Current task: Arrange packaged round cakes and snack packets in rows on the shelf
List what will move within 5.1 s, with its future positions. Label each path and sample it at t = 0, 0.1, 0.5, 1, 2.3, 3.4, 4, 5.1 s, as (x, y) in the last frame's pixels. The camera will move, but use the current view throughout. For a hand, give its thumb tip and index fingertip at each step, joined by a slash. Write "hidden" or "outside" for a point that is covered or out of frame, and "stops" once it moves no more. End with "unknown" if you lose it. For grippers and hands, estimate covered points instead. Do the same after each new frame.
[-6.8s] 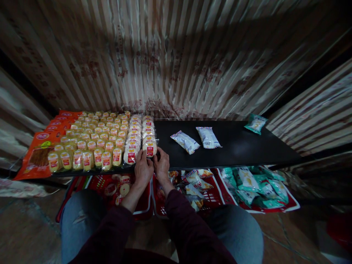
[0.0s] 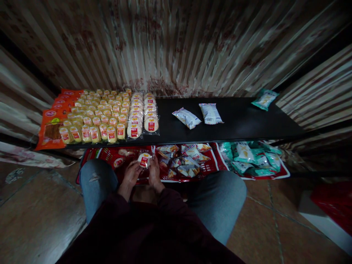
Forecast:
round white cake in clear wrapper with red label: (145, 160) (145, 160) (149, 159) (154, 159) (147, 159) (149, 158) (153, 157) (153, 146)
left hand: (140, 163)/(137, 162) (141, 163)/(138, 162) (144, 162)/(141, 162) (147, 161)/(145, 162) (150, 163)/(148, 160) (143, 160)/(147, 158) (151, 164)/(149, 158) (146, 155)/(147, 149)

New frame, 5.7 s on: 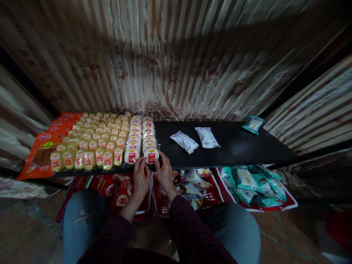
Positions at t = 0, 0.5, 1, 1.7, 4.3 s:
left hand: (145, 167)/(147, 157) (147, 165)/(150, 157) (152, 163)/(154, 151) (151, 161)/(152, 150) (146, 133)/(143, 126)
right hand: (157, 159)/(158, 152) (156, 158)/(157, 151) (162, 145)/(162, 142) (154, 140)/(154, 136) (157, 118)/(154, 118)

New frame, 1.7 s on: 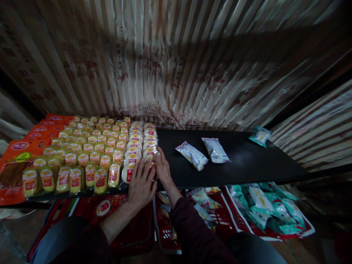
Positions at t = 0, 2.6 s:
left hand: (155, 181)/(156, 167) (148, 144)/(145, 135)
right hand: (158, 153)/(157, 147) (161, 126)/(157, 125)

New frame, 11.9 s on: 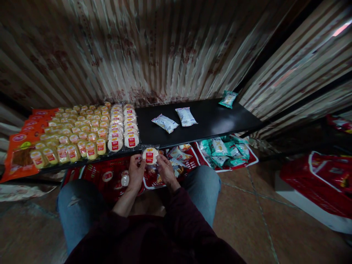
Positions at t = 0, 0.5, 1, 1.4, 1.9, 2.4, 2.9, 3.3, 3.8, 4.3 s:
round white cake in clear wrapper with red label: (150, 155) (151, 155) (150, 155) (145, 158) (147, 156) (151, 152) (150, 137) (149, 126) (155, 118) (154, 113)
white snack packet with striped ends: (165, 123) (165, 123) (165, 123) (165, 123) (165, 123) (165, 123) (165, 123) (165, 123) (173, 121) (178, 120)
left hand: (145, 159)/(141, 157) (146, 159)/(142, 158) (146, 159)/(147, 158) (144, 158)/(146, 155) (146, 158)/(149, 156) (148, 156)/(149, 153) (147, 143)/(147, 139) (150, 131)/(147, 127) (156, 122)/(156, 120) (153, 115)/(154, 112)
right hand: (157, 156)/(156, 156) (158, 157)/(156, 155) (160, 157)/(152, 155) (152, 162)/(149, 157) (152, 163)/(150, 155) (154, 160)/(152, 153) (155, 138)/(155, 135) (152, 127)/(152, 124) (157, 120)/(158, 119) (156, 115)/(156, 114)

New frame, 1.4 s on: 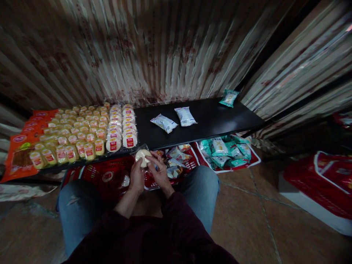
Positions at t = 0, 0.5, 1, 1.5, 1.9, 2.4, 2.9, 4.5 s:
round white cake in clear wrapper with red label: (143, 158) (144, 156) (149, 152) (148, 137) (147, 125) (153, 118) (152, 112) (140, 107)
white snack packet with striped ends: (164, 122) (164, 122) (164, 122) (164, 122) (164, 122) (172, 119) (177, 119) (177, 120)
left hand: (141, 158)/(144, 155) (143, 158)/(147, 156) (145, 156)/(147, 153) (145, 143)/(145, 139) (148, 131)/(145, 127) (154, 122)/(155, 120) (152, 114)/(153, 112) unknown
right hand: (149, 162)/(146, 157) (149, 163)/(148, 155) (152, 160)/(150, 153) (153, 138)/(153, 135) (150, 127)/(150, 123) (156, 119)/(156, 118) (154, 114)/(155, 114) (146, 109)/(145, 107)

